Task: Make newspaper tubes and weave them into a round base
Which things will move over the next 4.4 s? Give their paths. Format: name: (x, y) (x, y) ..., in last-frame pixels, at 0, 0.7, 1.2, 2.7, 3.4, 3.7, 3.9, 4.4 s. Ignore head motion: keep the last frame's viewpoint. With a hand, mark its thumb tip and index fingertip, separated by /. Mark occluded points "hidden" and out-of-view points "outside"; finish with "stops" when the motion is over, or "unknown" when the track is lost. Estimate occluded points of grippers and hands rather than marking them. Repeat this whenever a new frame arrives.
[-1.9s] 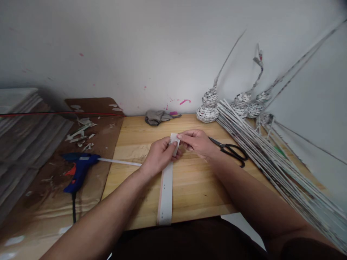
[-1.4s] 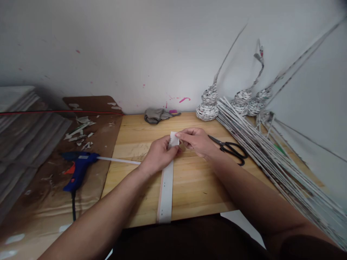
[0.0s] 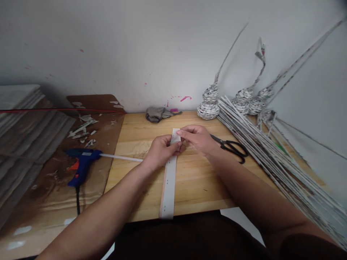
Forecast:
left hand: (185, 142)/(184, 145) (186, 142)/(186, 151) (189, 146)/(188, 151) (190, 144)/(189, 152) (191, 146)/(191, 153) stops
right hand: (176, 132)/(176, 136) (174, 135)/(181, 139) (176, 136)/(178, 140) (177, 132)/(186, 136) (177, 134)/(182, 137) stops

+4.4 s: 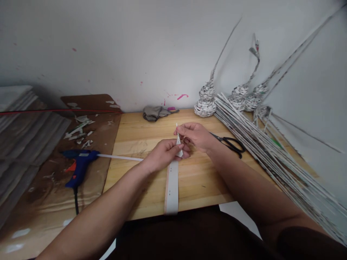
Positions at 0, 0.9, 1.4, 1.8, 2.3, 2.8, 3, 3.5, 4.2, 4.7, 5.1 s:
left hand: (187, 145)/(189, 150) (188, 146)/(190, 152) (188, 145)/(189, 152) (188, 145)/(190, 151) (188, 145)/(191, 151) (189, 146)/(191, 152) (189, 147)/(192, 153) (189, 147)/(192, 152) (190, 149)/(192, 154) (190, 148)/(192, 153) (181, 135)/(184, 139)
right hand: (175, 130)/(177, 136) (176, 129)/(179, 135) (176, 129)/(182, 135) (176, 131)/(181, 136) (177, 130)/(177, 135) (177, 132)/(179, 136) (177, 130)/(178, 135) (178, 131)/(182, 135) (180, 125)/(180, 131) (178, 127)/(178, 132) (179, 124)/(174, 128)

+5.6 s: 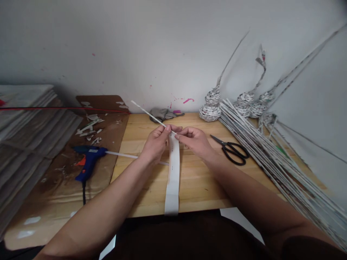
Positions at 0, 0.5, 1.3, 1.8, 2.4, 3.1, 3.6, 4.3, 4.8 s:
newspaper strip / thin paper tube: (175, 153) (174, 153) (173, 153) (172, 153) (184, 159) (185, 161) stops
left hand: (173, 125)/(177, 129) (171, 125)/(176, 128) (168, 122)/(173, 125) (168, 126)/(172, 127) (194, 149)/(195, 154) (195, 153)/(196, 156) stops
right hand: (175, 136)/(179, 138) (175, 136)/(177, 137) (172, 139)/(174, 139) (173, 146)/(178, 148) (182, 134)/(176, 140) (182, 135)/(185, 139) (182, 134)/(183, 139) (184, 132)/(183, 138) (186, 132)/(188, 137)

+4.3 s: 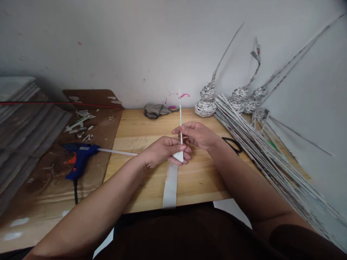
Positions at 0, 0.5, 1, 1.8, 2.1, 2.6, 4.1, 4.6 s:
newspaper strip / thin paper tube: (179, 156) (179, 158) (178, 156) (164, 161) (154, 153) (150, 146) (150, 154) (151, 157)
left hand: (190, 148)/(190, 152) (190, 149)/(191, 154) (189, 147)/(190, 153) (177, 150)/(179, 156) (163, 142)/(169, 148) (156, 134)/(162, 138) (160, 144)/(167, 147) (161, 146)/(167, 148)
right hand: (179, 127)/(178, 134) (181, 127)/(183, 132) (181, 129)/(175, 133) (171, 123)/(169, 135) (155, 111)/(155, 113) (149, 110)/(154, 115) (137, 115)/(150, 123) (136, 113)/(146, 122)

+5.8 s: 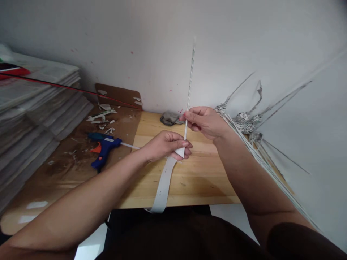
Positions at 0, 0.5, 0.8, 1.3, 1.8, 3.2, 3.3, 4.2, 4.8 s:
newspaper strip / thin paper tube: (181, 152) (182, 152) (182, 153) (182, 153) (183, 155) (178, 140) (178, 140) (176, 143) (178, 147)
left hand: (191, 144)/(191, 147) (192, 144)/(191, 147) (192, 146)/(192, 149) (191, 146)/(192, 150) (192, 148)/(192, 153) (184, 128)/(184, 132) (183, 128)/(184, 132) (183, 133)/(181, 137) (186, 138)/(185, 142)
right hand: (182, 111)/(182, 119) (182, 104)/(183, 112) (180, 110)/(181, 116) (183, 108)/(184, 115) (184, 115)/(188, 122) (178, 141)/(182, 135) (176, 143)/(182, 141) (178, 144)/(179, 150) (189, 128)/(182, 130)

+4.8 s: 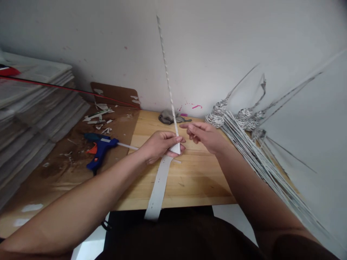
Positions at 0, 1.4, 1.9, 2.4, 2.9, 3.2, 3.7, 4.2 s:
newspaper strip / thin paper tube: (176, 147) (184, 142) (184, 143) (185, 143) (186, 142) (186, 141) (185, 137) (183, 134)
left hand: (185, 137)/(184, 142) (190, 150)/(190, 153) (191, 150)/(190, 153) (191, 151)/(191, 153) (192, 151)/(191, 153) (192, 151)/(192, 153) (190, 146)/(191, 148) (189, 143)/(188, 145)
right hand: (187, 127)/(181, 129) (182, 120)/(182, 127) (184, 121)/(188, 127) (183, 127)/(185, 130) (185, 122)/(183, 128) (185, 126)/(183, 129) (172, 114)/(173, 116) (168, 116)/(172, 118)

